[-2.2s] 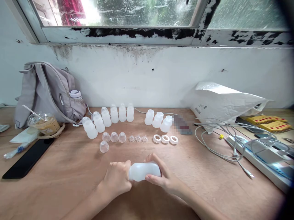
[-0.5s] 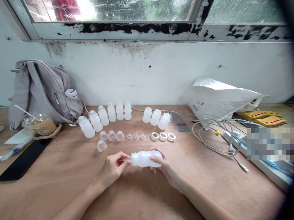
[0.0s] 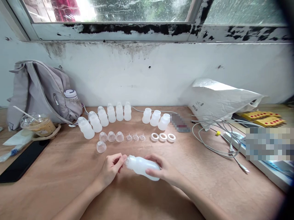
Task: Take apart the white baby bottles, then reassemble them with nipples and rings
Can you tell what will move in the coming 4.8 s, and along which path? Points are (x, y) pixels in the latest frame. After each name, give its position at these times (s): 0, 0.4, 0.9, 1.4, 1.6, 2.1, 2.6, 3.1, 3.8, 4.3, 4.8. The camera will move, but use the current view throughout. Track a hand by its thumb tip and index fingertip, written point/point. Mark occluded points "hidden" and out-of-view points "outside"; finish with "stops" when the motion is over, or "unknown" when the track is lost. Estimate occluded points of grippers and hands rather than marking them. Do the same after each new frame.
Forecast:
white baby bottle body: (147, 168) (145, 163) (149, 151) (145, 140) (142, 121) (137, 115) stops
clear silicone nipple: (126, 161) (125, 161) (122, 157) (119, 158) (119, 157) (120, 155) (121, 154) (122, 151) (127, 158) (129, 145) (129, 144)
white screw ring: (131, 162) (130, 162) (125, 158) (122, 159) (122, 158) (122, 156) (123, 155) (125, 153) (134, 157) (157, 147) (157, 145)
left hand: (126, 156)/(120, 168) (125, 153)/(119, 174) (124, 155)/(115, 165) (125, 156)/(118, 157) (124, 158)/(120, 155) (123, 156)/(121, 155) (122, 155)/(123, 152) (121, 153)/(124, 149) (124, 156)/(129, 155) (130, 147)/(128, 145) (130, 146)/(127, 145)
right hand: (146, 170)/(144, 162) (151, 167)/(142, 157) (148, 158)/(151, 145) (147, 140)/(147, 141) (143, 120)/(144, 119) (137, 111)/(137, 111) unknown

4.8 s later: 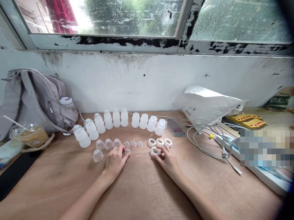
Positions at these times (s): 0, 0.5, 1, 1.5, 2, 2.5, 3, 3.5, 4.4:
white baby bottle body: (124, 120) (124, 120) (124, 120) (125, 120) (146, 158) (147, 172) (148, 172) (160, 158) (155, 161)
clear dome bottle cap: (124, 111) (124, 111) (125, 111) (124, 127) (123, 158) (122, 177) (122, 177) (113, 162) (109, 154)
clear silicone nipple: hidden hidden hidden hidden hidden (123, 177) (123, 177) (137, 157) (133, 163)
white screw ring: (124, 114) (124, 114) (125, 115) (127, 131) (131, 158) (130, 176) (131, 176) (145, 157) (140, 162)
left hand: (128, 153)/(125, 152) (127, 152)/(126, 149) (123, 116)/(125, 109) (127, 117)/(126, 113) (126, 162)/(126, 152) (133, 184)/(131, 170) (132, 185)/(131, 170) (116, 166)/(116, 155) (109, 155)/(109, 147)
right hand: (154, 154)/(156, 149) (154, 154)/(156, 148) (155, 153)/(157, 148) (159, 152)/(158, 146) (161, 159)/(154, 148) (148, 167)/(146, 163) (148, 169)/(147, 163) (162, 151)/(158, 151) (155, 154)/(153, 155)

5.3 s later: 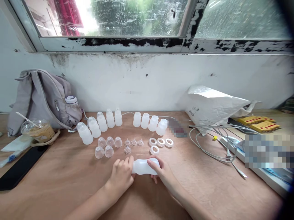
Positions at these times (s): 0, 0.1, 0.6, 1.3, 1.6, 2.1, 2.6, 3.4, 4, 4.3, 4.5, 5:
white baby bottle body: (147, 166) (148, 166) (158, 166) (159, 162) (159, 158) (161, 156) (160, 153) (154, 150) (130, 123) (127, 120) hidden hidden
clear silicone nipple: hidden hidden hidden (138, 156) (139, 152) (141, 148) (135, 147) (138, 161) stops
white screw ring: hidden hidden hidden (143, 158) (145, 154) (146, 151) (137, 150) (138, 163) stops
left hand: (128, 170)/(132, 165) (131, 169)/(134, 165) (140, 169)/(142, 170) (142, 168)/(146, 151) (141, 155)/(141, 154) (140, 148)/(138, 149) (135, 141)/(128, 150) (151, 146)/(147, 139) (132, 118)/(132, 119) (131, 117)/(130, 114) unknown
right hand: (147, 159)/(147, 162) (150, 158)/(150, 163) (162, 157)/(162, 165) (164, 157)/(160, 160) (164, 152)/(160, 156) (166, 150)/(162, 153) (168, 148)/(162, 151) (162, 150)/(156, 149) (156, 153)/(154, 152) (153, 154)/(152, 158) (149, 157)/(149, 163) (149, 157)/(149, 163)

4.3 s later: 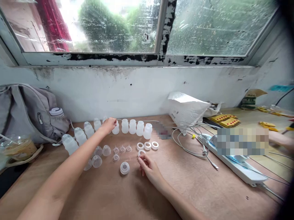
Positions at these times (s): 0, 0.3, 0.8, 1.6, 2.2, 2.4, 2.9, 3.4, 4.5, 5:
clear silicone nipple: (124, 166) (124, 166) (124, 166) (126, 164) (130, 161) (130, 161) (130, 163) (130, 162) (131, 161) (127, 154)
white screw ring: (124, 169) (124, 169) (124, 169) (127, 167) (133, 163) (133, 163) (134, 164) (134, 163) (135, 162) (139, 156)
right hand: (138, 158)/(138, 162) (135, 162)/(136, 167) (135, 162)/(136, 167) (135, 162)/(135, 165) (132, 168)/(131, 158) (132, 167)/(131, 158) (132, 169)/(131, 159) (132, 168)/(131, 158) (133, 167)/(133, 158) (137, 160)/(140, 154)

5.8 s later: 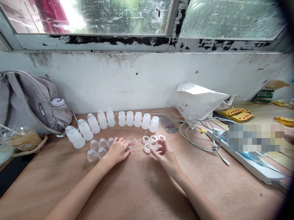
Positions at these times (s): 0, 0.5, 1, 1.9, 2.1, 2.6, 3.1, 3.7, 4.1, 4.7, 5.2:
white baby bottle body: (111, 120) (111, 120) (111, 120) (112, 120) (111, 120) (146, 157) (148, 163) (147, 162) (148, 161) (148, 161) (159, 151)
clear dome bottle cap: (110, 111) (110, 111) (110, 111) (109, 110) (113, 119) (125, 150) (125, 159) (124, 158) (126, 160) (125, 160) (116, 149)
white ring with clear nipple: (110, 114) (110, 114) (110, 114) hidden hidden (132, 151) (133, 160) (132, 159) (133, 160) (133, 159) (145, 145)
right hand: (152, 149)/(156, 143) (158, 151)/(160, 147) (157, 151)/(158, 144) (157, 150)/(158, 143) (158, 147)/(159, 142) (151, 153)/(146, 149) (149, 156)/(148, 161) (148, 156)/(148, 160) (149, 155)/(149, 158) (150, 155)/(149, 158) (163, 145)/(158, 148)

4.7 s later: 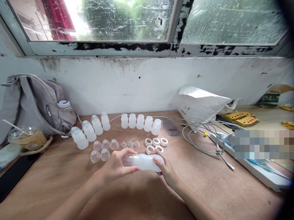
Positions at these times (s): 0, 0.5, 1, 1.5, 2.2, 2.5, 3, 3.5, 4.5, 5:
white baby bottle body: (151, 163) (162, 153) (159, 154) (159, 154) (151, 159) (146, 166) (142, 168) (142, 169) (141, 164) (150, 156)
clear dome bottle cap: (128, 161) (120, 150) (118, 158) (117, 158) (115, 154) (114, 152) (114, 152) (114, 152) (114, 152) hidden
white ring with clear nipple: (136, 161) (148, 146) (144, 148) (144, 149) (136, 157) (132, 165) hidden hidden (127, 166) (134, 153)
left hand: (139, 169)/(137, 156) (126, 156)/(126, 145) (123, 163)/(121, 155) (117, 156)/(116, 154) (123, 159)/(127, 145) (131, 168)/(132, 161) (127, 170)/(128, 166) (126, 171)/(128, 166) (125, 170)/(125, 166) (128, 156)/(129, 152)
right hand: (153, 157)/(151, 160) (166, 147)/(161, 150) (163, 147)/(158, 152) (163, 147)/(158, 151) (152, 156)/(152, 156) (146, 164)/(146, 162) (143, 169)/(144, 165) (143, 175)/(143, 166) (150, 160)/(145, 153) (154, 152)/(150, 149)

